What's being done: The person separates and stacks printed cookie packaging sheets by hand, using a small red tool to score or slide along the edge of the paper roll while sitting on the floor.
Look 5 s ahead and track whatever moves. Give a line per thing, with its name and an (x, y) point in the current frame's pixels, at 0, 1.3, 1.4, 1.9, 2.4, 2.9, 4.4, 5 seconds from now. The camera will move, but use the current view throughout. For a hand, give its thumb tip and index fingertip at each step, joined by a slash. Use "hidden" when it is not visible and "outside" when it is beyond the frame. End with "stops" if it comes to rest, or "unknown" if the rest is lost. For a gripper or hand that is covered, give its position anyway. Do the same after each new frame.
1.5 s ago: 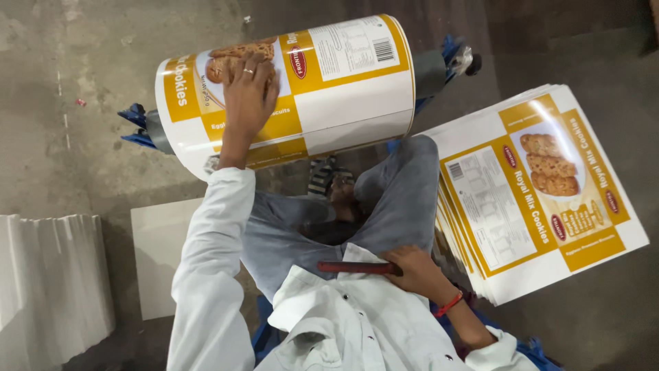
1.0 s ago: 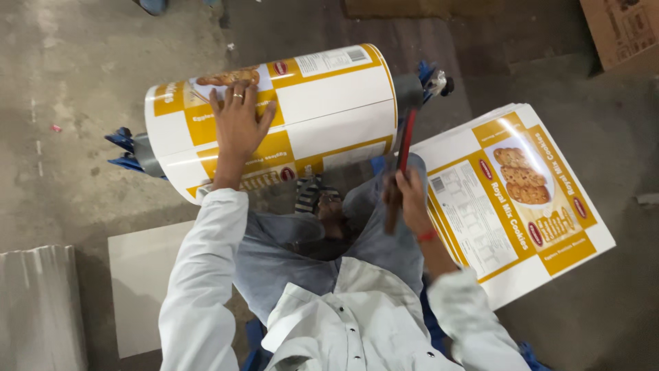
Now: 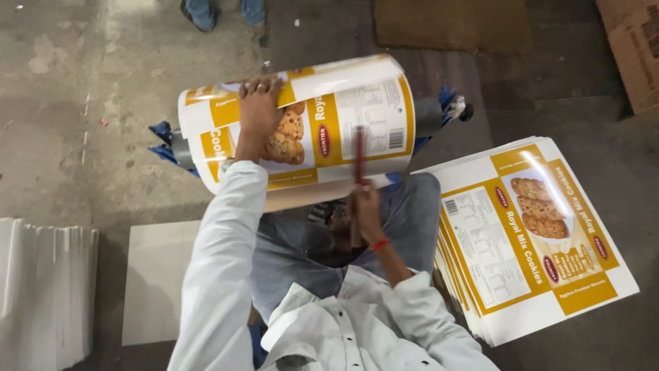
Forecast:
red knife with wooden handle: (358, 183) (324, 191) (348, 186) (391, 175) (388, 181) (314, 215) (326, 203) (357, 189)
bunch of cut cookie packaging sheets: (291, 82) (298, 106) (297, 104) (298, 112) (296, 115) (305, 123) (300, 115) (304, 109)
left hand: (283, 102)/(280, 80) (299, 147)/(290, 108) (299, 139)/(288, 101) (297, 138)/(288, 102) (296, 151)/(290, 114) (302, 160)/(300, 131) (293, 154)/(291, 124) (298, 141)/(295, 114)
right hand: (355, 182)/(352, 187) (323, 195)/(321, 195) (345, 190)/(343, 190) (389, 166)/(380, 173) (394, 175)/(383, 180) (312, 199)/(309, 208) (328, 185)/(324, 198) (356, 167)/(356, 180)

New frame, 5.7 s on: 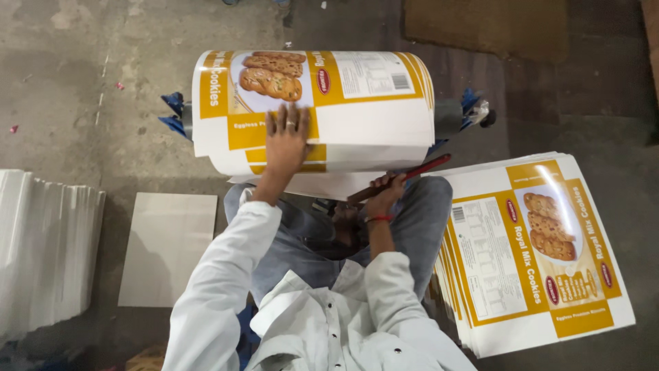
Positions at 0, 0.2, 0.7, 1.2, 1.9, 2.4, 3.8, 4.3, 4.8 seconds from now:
red knife with wooden handle: (396, 178) (339, 202) (347, 200) (382, 189) (332, 209) (366, 284) (370, 316) stops
roll of printed cookie packaging: (313, 118) (312, 124) (306, 131) (307, 124) (287, 138) (147, 149) stops
bunch of cut cookie packaging sheets: (313, 101) (316, 110) (315, 111) (305, 71) (307, 112) (310, 115) (284, 152) (292, 187) (269, 174)
left hand: (313, 148)/(305, 111) (303, 147)/(305, 121) (308, 159)/(304, 117) (295, 81)/(292, 76) (305, 151)/(300, 119) (307, 174)/(301, 129) (207, 251)/(234, 202) (244, 261)/(235, 246) (156, 298)/(150, 285)
right hand: (403, 174)/(390, 180) (344, 185)/(339, 191) (347, 184)/(347, 198) (384, 183)/(378, 193) (338, 185)/(336, 196) (366, 281)/(368, 279) (381, 219)/(385, 204) (395, 169)/(382, 165) (323, 236)/(319, 232)

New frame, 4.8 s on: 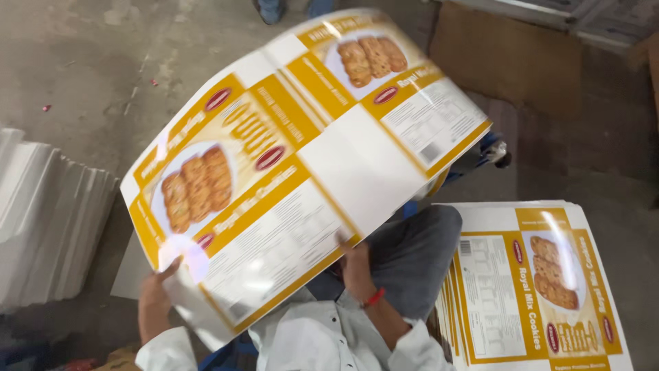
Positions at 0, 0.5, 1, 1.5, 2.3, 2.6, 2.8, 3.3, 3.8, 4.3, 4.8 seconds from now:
red knife with wooden handle: (388, 311) (388, 311) (388, 311) (388, 311) (388, 311) (416, 327) (438, 334) (519, 312) (518, 290) (548, 127) (412, 268)
bunch of cut cookie packaging sheets: (304, 170) (313, 180) (319, 166) (373, 150) (363, 139) (367, 142) (367, 142) (368, 138) (374, 134) (372, 158) (354, 121)
left hand: (177, 270)/(173, 257) (186, 302)/(190, 277) (130, 265)/(140, 259) (272, 140)/(268, 140) (382, 230)/(380, 226) (412, 226)/(413, 233) (432, 230)/(433, 235) (426, 230)/(428, 230) (412, 229)/(411, 237) (388, 247)/(388, 239) (350, 200)/(347, 196)
right hand: (347, 233)/(342, 230) (480, 171)/(469, 170) (507, 112)/(520, 102) (439, 226)/(437, 219) (413, 286)/(421, 277) (415, 331)/(429, 316) (437, 357)/(445, 332) (524, 309)/(527, 308) (510, 299)/(520, 293) (546, 125)/(556, 131) (443, 284)/(440, 270)

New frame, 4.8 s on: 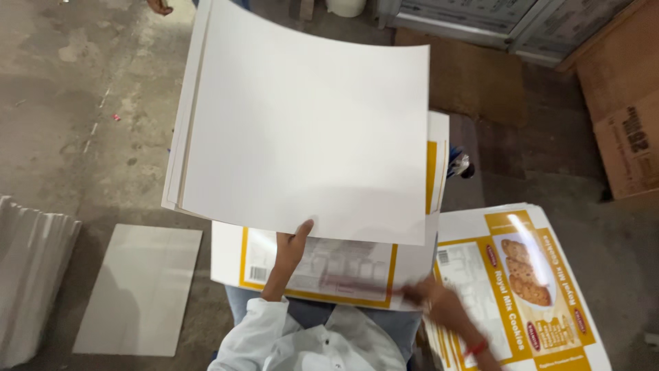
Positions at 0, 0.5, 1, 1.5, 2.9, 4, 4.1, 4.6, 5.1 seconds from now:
red knife with wooden handle: (379, 290) (355, 342) stops
bunch of cut cookie packaging sheets: (309, 139) (342, 170) (324, 207) (347, 196) (360, 224) (355, 227) (359, 201) (312, 177) (322, 176)
left hand: (312, 222)/(308, 217) (373, 263)/(370, 256) (202, 214)/(202, 215) (234, 219)/(247, 213) (136, 154)/(173, 140) (230, 235)/(229, 211) (225, 227)/(219, 211) (317, 212)/(323, 203) (327, 239)/(326, 231)
right hand: (411, 299)/(408, 284) (431, 252)/(418, 240) (632, 307)/(648, 281) (310, 292)/(295, 264) (525, 215)/(509, 207) (445, 264)/(447, 258) (461, 249)/(470, 239) (419, 213)/(407, 189) (322, 158)/(307, 118)

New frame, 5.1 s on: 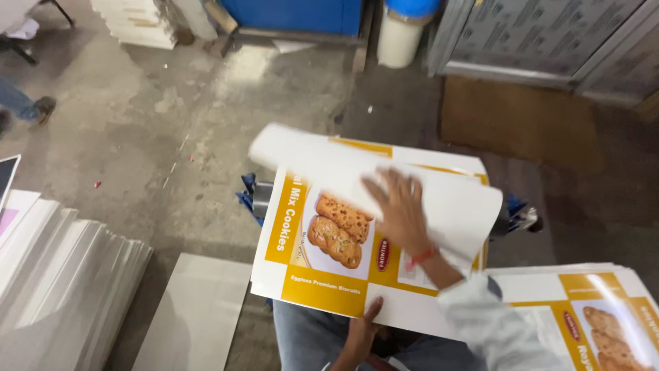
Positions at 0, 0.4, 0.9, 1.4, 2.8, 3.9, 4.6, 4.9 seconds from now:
red knife with wooden handle: (383, 364) (383, 364) (383, 364) (383, 364) (383, 364) (383, 364) outside outside
roll of printed cookie packaging: (328, 211) (328, 211) (328, 211) (328, 211) (328, 211) (328, 211) (355, 225) (361, 225)
bunch of cut cookie packaging sheets: (376, 232) (367, 229) (406, 232) (396, 229) outside outside outside outside
left hand: (378, 298)/(377, 288) (370, 311)/(372, 305) (389, 224)/(355, 183) (281, 214)/(285, 211) (528, 346)/(516, 326) (532, 350)/(534, 322) (359, 182)/(348, 178) (369, 193)/(356, 177)
right hand: (378, 215)/(365, 178) (382, 162)/(371, 131) (452, 264)/(454, 254) (495, 292)/(495, 287) outside outside outside outside

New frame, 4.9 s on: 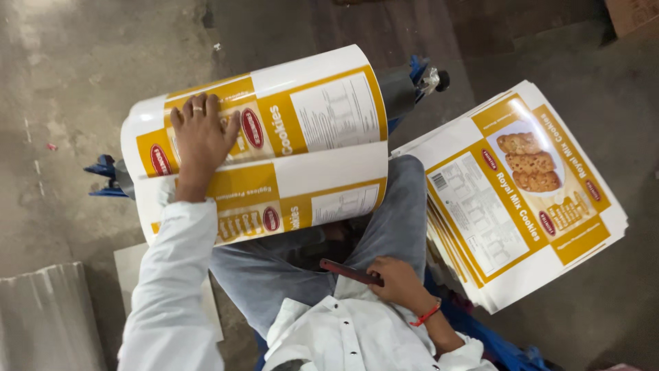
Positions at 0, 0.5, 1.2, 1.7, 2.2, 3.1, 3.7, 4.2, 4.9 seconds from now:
red knife with wooden handle: (369, 278) (376, 275) (384, 243) (381, 156) (336, 185) (370, 146) (369, 157) (382, 139) (370, 145)
bunch of cut cookie packaging sheets: hidden hidden hidden hidden (242, 90) (243, 117) (222, 77) (240, 130) (227, 70)
left hand: (234, 115)/(211, 100) (268, 223)/(256, 198) (221, 98)/(206, 78) (253, 153)/(219, 118) (205, 139)/(198, 109) (233, 154)/(206, 126) (190, 101)/(190, 89) (226, 170)/(208, 145) (198, 98)/(190, 80)
right hand: (370, 286)/(371, 275) (375, 286)/(375, 272) (385, 247)/(383, 254) (380, 156)/(375, 161) (335, 186)/(331, 188) (369, 139)/(362, 148) (363, 154)/(356, 161) (382, 134)/(374, 141) (362, 140)/(359, 151)

